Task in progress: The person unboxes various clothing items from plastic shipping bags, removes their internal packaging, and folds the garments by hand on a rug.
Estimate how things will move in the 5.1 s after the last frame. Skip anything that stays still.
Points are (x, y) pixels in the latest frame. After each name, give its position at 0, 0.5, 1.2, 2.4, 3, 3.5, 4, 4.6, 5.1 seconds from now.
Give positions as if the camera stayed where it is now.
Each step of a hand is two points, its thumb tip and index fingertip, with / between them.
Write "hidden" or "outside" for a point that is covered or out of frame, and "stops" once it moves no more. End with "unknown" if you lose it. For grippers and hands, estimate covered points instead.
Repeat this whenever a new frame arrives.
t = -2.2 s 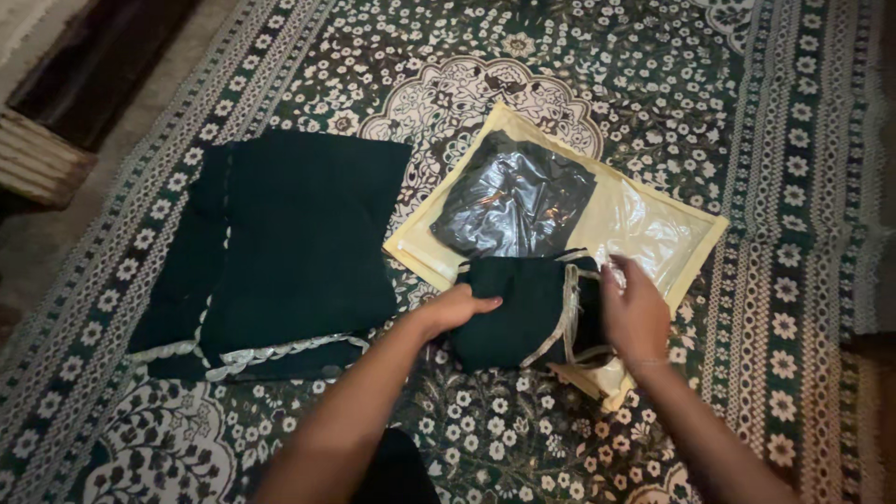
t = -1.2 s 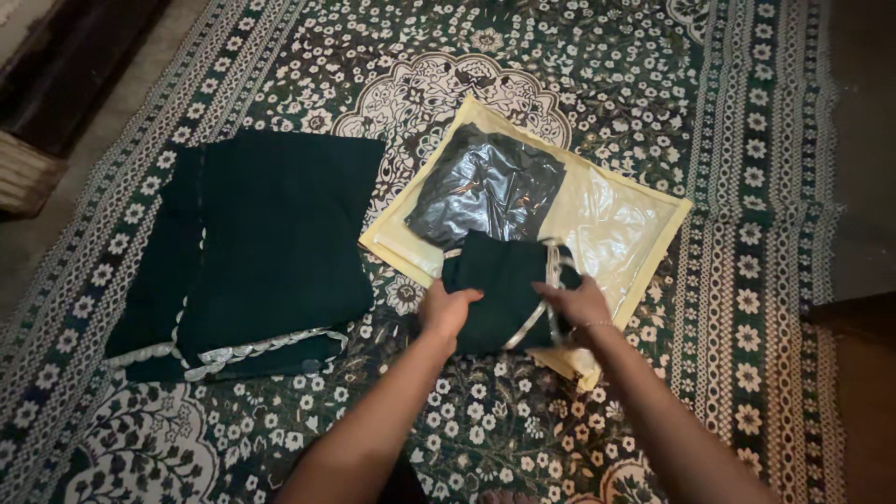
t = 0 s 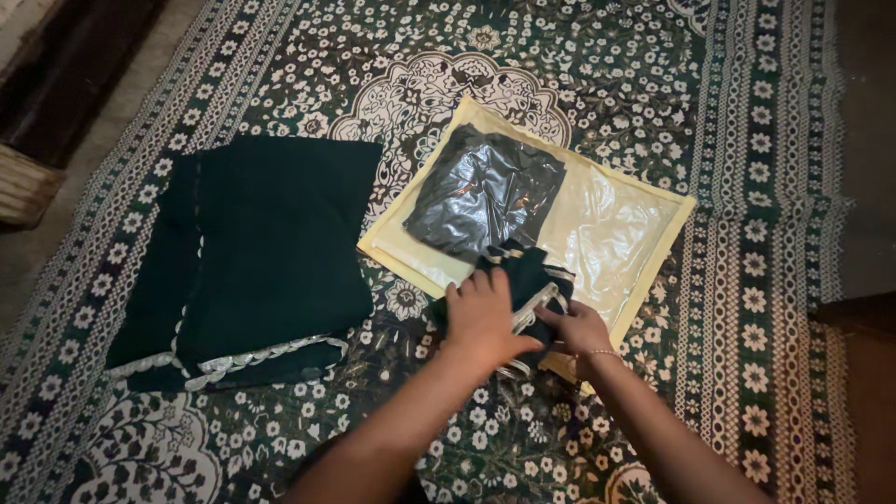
small dark green blouse with gold trim: (521, 291) (491, 275) (519, 353) (612, 229) (614, 218) (603, 242) (608, 240) (610, 226) (594, 263)
yellow-edged clear plastic garment bag: (532, 227) (532, 227) (556, 231) (569, 214) (551, 213) (549, 217) (556, 214) (546, 238) (545, 242)
left hand: (538, 346)/(492, 272) (487, 301)/(457, 261) (494, 367)/(497, 317) (556, 221)/(537, 190) (631, 288)/(622, 228) (589, 278)/(588, 237) (528, 330)/(593, 292) (594, 338)/(598, 279) (389, 328)/(381, 314)
right hand: (538, 308)/(542, 311) (531, 350)/(543, 329) (568, 285)/(579, 286) (561, 343)/(577, 347) (573, 351)/(583, 349) (575, 354)/(583, 350) (574, 358)/(584, 354) (601, 261)/(615, 209) (555, 242)/(571, 199)

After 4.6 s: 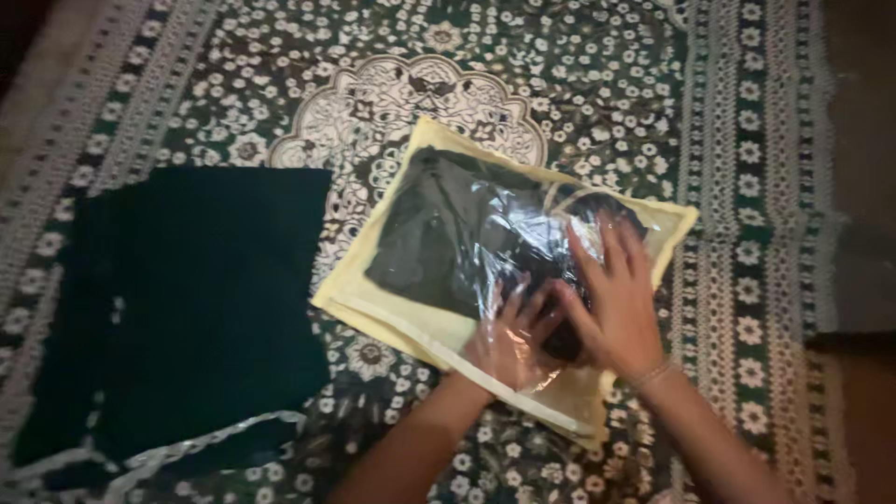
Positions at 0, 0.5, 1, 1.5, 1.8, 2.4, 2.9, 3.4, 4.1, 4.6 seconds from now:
small dark green blouse with gold trim: (571, 259) (569, 285) stops
large dark green cloth with scalloped trim: (179, 319) (179, 319) (179, 319) (202, 347) (213, 339) (173, 358) (186, 364) (148, 460) outside (257, 240)
left hand: (563, 367)/(563, 303) (339, 381)/(329, 364) (175, 410)/(92, 425) (207, 456)/(191, 405) (151, 408)/(160, 388) (267, 381)/(210, 335) (301, 423)/(260, 369) (61, 494)/(134, 436) outside/(67, 488) outside
right hand: (565, 292)/(576, 236) (517, 261)/(530, 214) (403, 390)/(379, 355) (350, 362)/(327, 341) (336, 316)/(325, 304) (270, 449)/(284, 406) (340, 280)/(363, 249) outside outside/(235, 424) (395, 293)/(392, 259)

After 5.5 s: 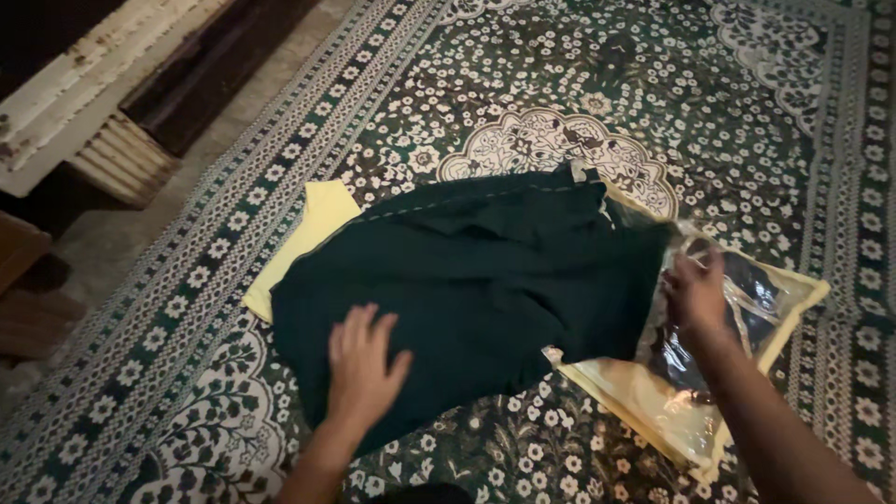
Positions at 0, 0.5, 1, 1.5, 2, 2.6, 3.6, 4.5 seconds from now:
large dark green cloth with scalloped trim: (462, 287) (457, 286) (462, 281) (413, 306) (408, 311) (396, 345) (419, 290) (326, 285)
left hand: (398, 351)/(378, 311) (495, 385)/(475, 331) (549, 398)/(548, 334) (436, 286)/(436, 285) (379, 325)/(388, 320) (391, 322)/(337, 276) (385, 270)/(361, 253) (370, 269)/(369, 267)
right hand: (671, 265)/(686, 253) (610, 324)/(619, 337) (616, 304)/(630, 305) (529, 334)/(523, 308) (534, 346)/(544, 324) (492, 351)/(502, 334) (478, 336)/(481, 342) (411, 384)/(381, 351)

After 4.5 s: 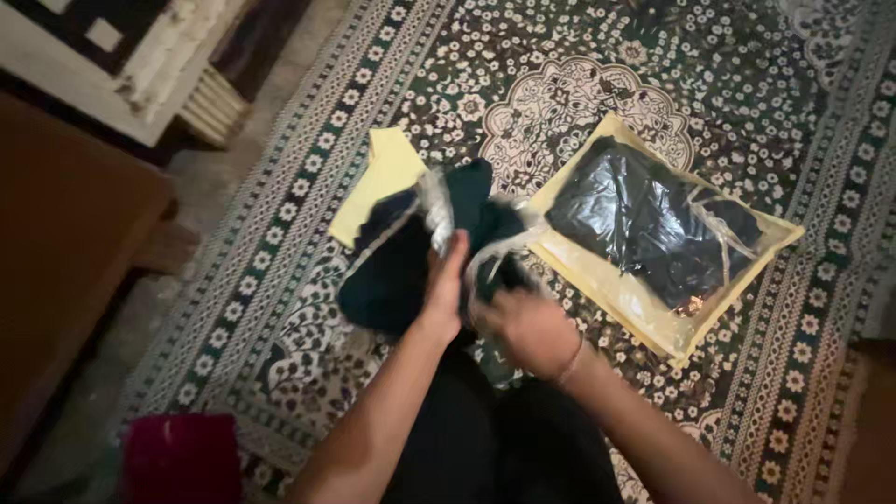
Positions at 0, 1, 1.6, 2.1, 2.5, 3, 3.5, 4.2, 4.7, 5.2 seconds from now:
large dark green cloth with scalloped trim: (427, 252) (476, 359) (482, 368) (486, 356) (481, 350) (480, 352) (482, 350) (466, 349) (464, 344) (454, 343)
left hand: (464, 238)/(455, 237) (459, 396)/(450, 377) (453, 417)/(455, 390) (466, 425)/(459, 401) (462, 409)/(462, 404) (467, 402)/(468, 407) (461, 394)/(469, 399) (457, 404)/(455, 409) (449, 398)/(450, 402) (454, 403)/(458, 407)
right hand: (504, 334)/(478, 307) (576, 485)/(548, 454) (555, 476)/(566, 474) (523, 419)/(510, 405) (493, 416)/(507, 398) (484, 428)/(483, 409) (490, 413)/(490, 402) (523, 332)/(546, 332) (539, 331)/(552, 325) (484, 379)/(485, 365)

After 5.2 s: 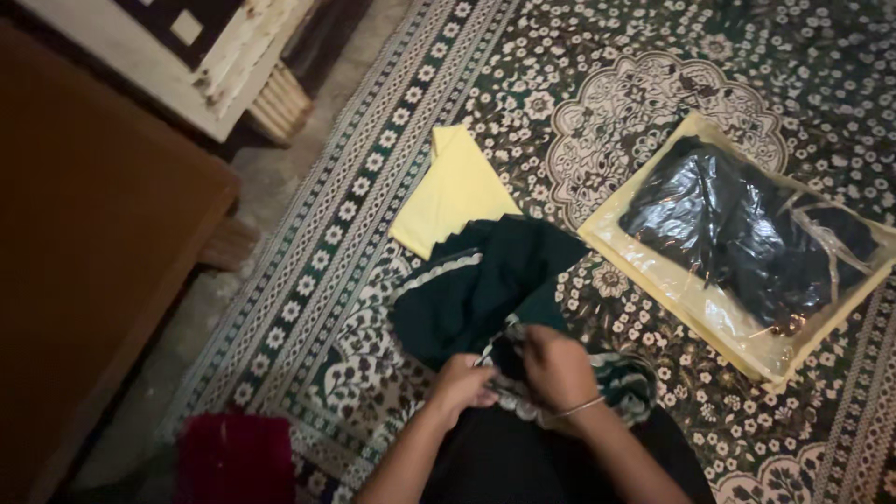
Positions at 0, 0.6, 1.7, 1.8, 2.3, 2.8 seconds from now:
large dark green cloth with scalloped trim: (497, 308) (493, 326) (476, 307) (469, 309) (526, 343) (528, 264)
left hand: (494, 369)/(498, 374) (470, 355)/(474, 362) (525, 330)/(539, 316) (548, 333)/(559, 319) (638, 369)/(642, 236) (556, 207)/(568, 160)
right hand: (530, 346)/(531, 332) (500, 413)/(498, 369) (602, 378)/(608, 299) (560, 396)/(570, 309) (649, 290)/(617, 242) (602, 292)/(612, 271)

